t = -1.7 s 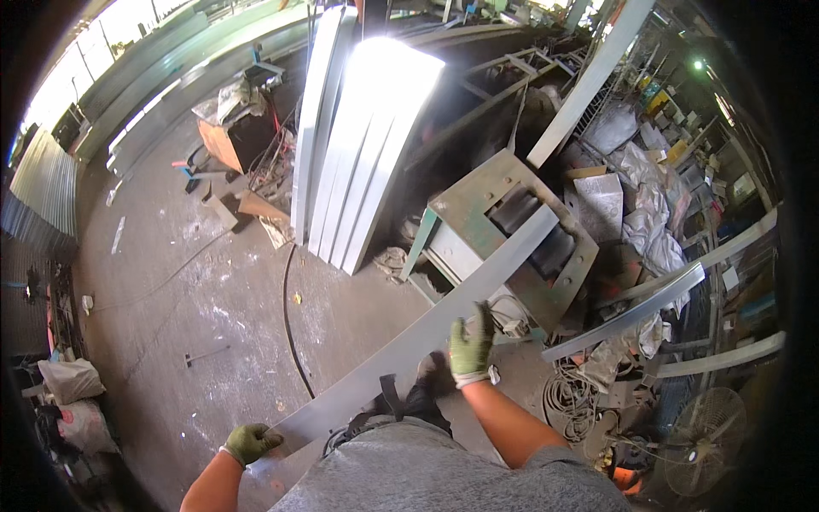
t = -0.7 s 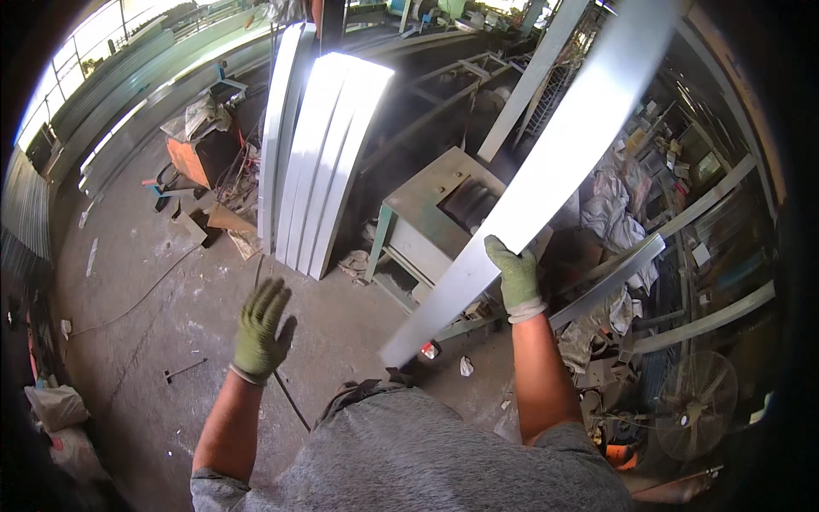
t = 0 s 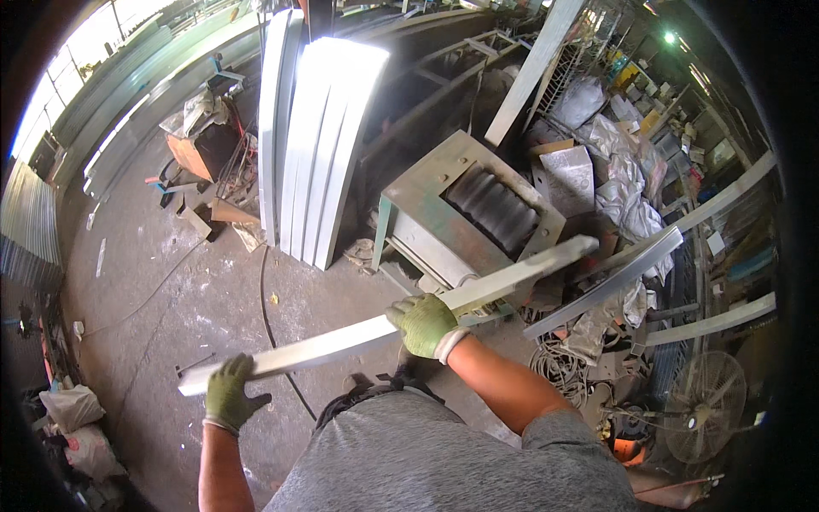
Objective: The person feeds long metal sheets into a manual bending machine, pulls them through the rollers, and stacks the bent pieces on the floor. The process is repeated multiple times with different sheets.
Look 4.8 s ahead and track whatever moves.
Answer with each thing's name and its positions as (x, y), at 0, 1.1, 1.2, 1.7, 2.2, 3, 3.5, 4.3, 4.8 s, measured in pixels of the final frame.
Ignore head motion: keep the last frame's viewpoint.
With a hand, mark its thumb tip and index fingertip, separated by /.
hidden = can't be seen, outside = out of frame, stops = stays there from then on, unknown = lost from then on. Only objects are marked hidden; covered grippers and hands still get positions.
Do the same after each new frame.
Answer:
long silver metal strip: (397, 323) (447, 272) (439, 284) (408, 329) (412, 318) (455, 266) (420, 306) (394, 335) (444, 273)
left hand: (268, 402)/(249, 360) (372, 360)/(367, 356) (363, 373)/(358, 368) (317, 423)/(313, 414) (323, 412)/(318, 404) (394, 321)/(383, 338) (338, 376)/(334, 388) (283, 429)/(283, 434) (391, 338)/(382, 340)
right hand: (403, 328)/(393, 313) (463, 258)/(457, 255) (452, 271)/(447, 268) (400, 333)/(399, 328) (406, 320)/(395, 305) (451, 230)/(458, 238) (403, 282)/(412, 287) (346, 348)/(353, 348) (430, 249)/(446, 263)

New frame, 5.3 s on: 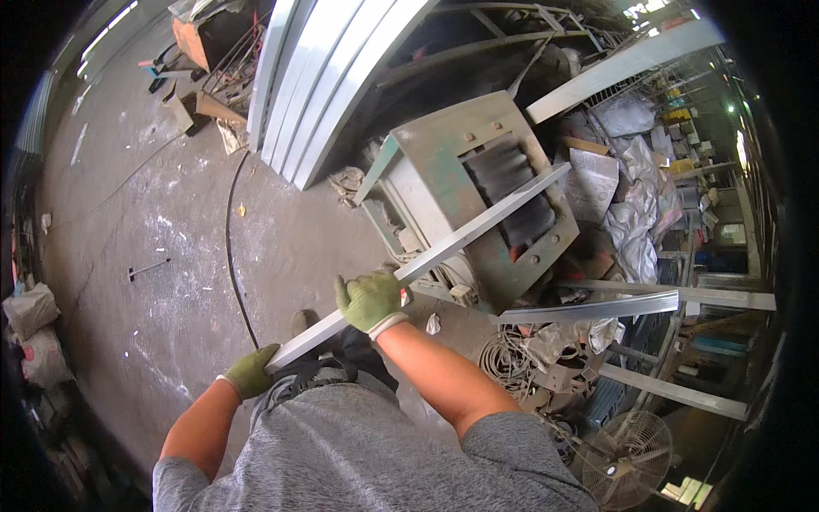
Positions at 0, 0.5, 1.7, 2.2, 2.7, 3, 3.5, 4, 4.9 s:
long silver metal strip: (390, 284) (345, 313) (446, 245) (411, 274) (363, 304) (348, 314) (307, 336) (413, 276) (372, 162)
left hand: (283, 374)/(279, 350) (225, 399)/(231, 379) (366, 295)/(343, 301) (312, 334)/(301, 340) (265, 366)/(258, 370) (250, 375)/(244, 379) (206, 396)/(199, 398) (231, 351)/(220, 341) (268, 268)/(274, 253)
right hand: (339, 281)/(356, 295) (269, 336)/(284, 341) (437, 205)/(446, 217) (380, 251)/(392, 261) (322, 291)/(336, 302) (304, 302)/(317, 312) (278, 321)/(277, 307) (531, 246)/(484, 216) (396, 155)/(396, 149)

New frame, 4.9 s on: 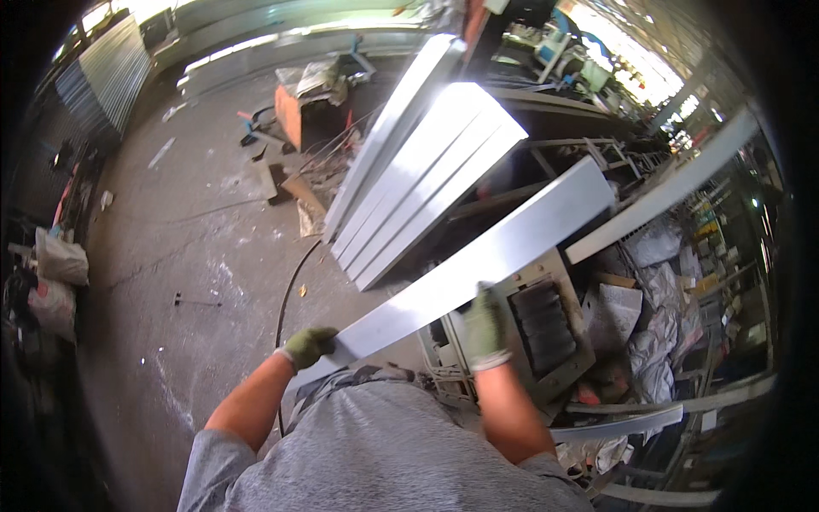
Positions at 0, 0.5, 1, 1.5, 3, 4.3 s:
long silver metal strip: (442, 288) (402, 241) (407, 206) (418, 187) (431, 169) (419, 180)
left hand: (331, 349)/(340, 339) (284, 354)/(282, 343) (265, 400)/(260, 398) (281, 381)/(275, 380) (275, 366)/(272, 368) (329, 359)/(324, 355)
right hand: (463, 288)/(462, 283) (457, 233)/(462, 239) (434, 206)/(439, 210) (437, 192)/(440, 198) (433, 198)/(440, 212) (512, 454)/(513, 463)

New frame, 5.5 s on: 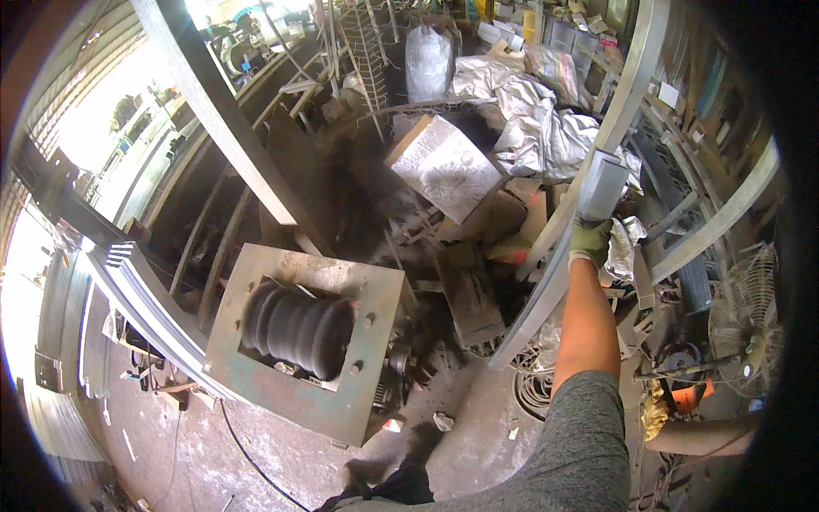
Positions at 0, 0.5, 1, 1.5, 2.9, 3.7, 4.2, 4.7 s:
long silver metal strip: (563, 262) (584, 319) (253, 509) (199, 490) (258, 415) (272, 473) (268, 440) (286, 312)
left hand: outside outside/(300, 509) (279, 508)/(262, 483) outside/(240, 499) outside outside outside (276, 429)/(275, 431)
right hand: (578, 215)/(607, 215) (593, 294)/(618, 278) (351, 448)/(369, 409) (205, 407)/(237, 357) (268, 358)/(287, 375) (257, 461)/(277, 459) (262, 418)/(284, 415) (378, 447)/(374, 456)

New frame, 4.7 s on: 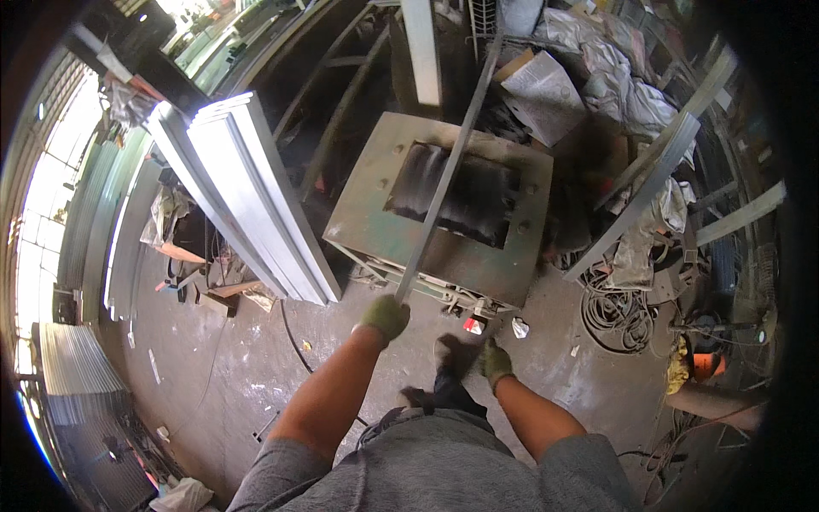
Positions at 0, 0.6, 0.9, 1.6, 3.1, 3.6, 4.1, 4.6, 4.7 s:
long silver metal strip: (448, 173) (479, 121) (470, 147) (408, 333) (436, 271) (418, 323) (403, 366) (396, 384) (395, 378)
left hand: (404, 305)/(397, 310) (443, 218)/(437, 218) (416, 269)/(414, 270) (353, 468)/(348, 464) (379, 386)/(378, 399) (358, 429)/(361, 436) (344, 467)/(348, 471) (331, 495)/(335, 499) (331, 490)/(334, 494)
right hand: (490, 334)/(479, 347) (521, 371)/(525, 374) (512, 358)/(509, 363) (406, 322)/(419, 316) (438, 209)/(441, 194) (413, 277)/(414, 257) (390, 351)/(390, 328) (364, 412)/(365, 390) (362, 404)/(363, 381)

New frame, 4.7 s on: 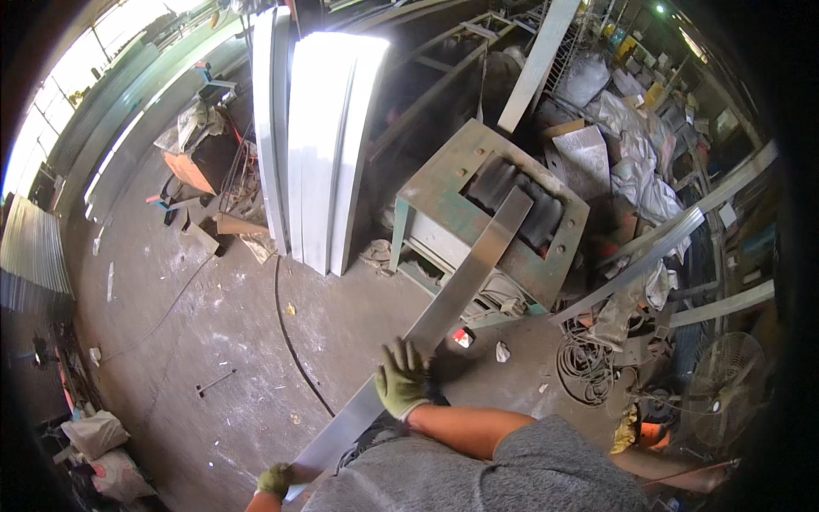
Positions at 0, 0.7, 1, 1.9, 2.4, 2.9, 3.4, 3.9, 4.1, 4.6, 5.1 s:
long silver metal strip: (407, 356) (516, 204) (533, 180) (536, 178) (522, 209) (534, 181) (509, 204) (523, 211) (511, 227) (452, 312) (423, 342)
left hand: (291, 468)/(290, 472) (457, 288)/(439, 295) (491, 240)/(473, 246) (498, 244)/(490, 242) (476, 296)/(470, 289) (495, 255)/(495, 244) (447, 305)/(424, 313) (483, 282)/(458, 294) (461, 312)/(438, 322) (371, 407)/(357, 413) (317, 455)/(311, 457)
right hand: (380, 370)/(387, 346) (480, 260)/(488, 240) (499, 242)/(506, 224) (513, 207)/(518, 198) (487, 253)/(495, 238) (511, 213)/(515, 202) (484, 220)/(486, 212) (501, 207)/(501, 199) (485, 232)/(486, 225) (399, 345)/(403, 334) (384, 387)/(378, 372)

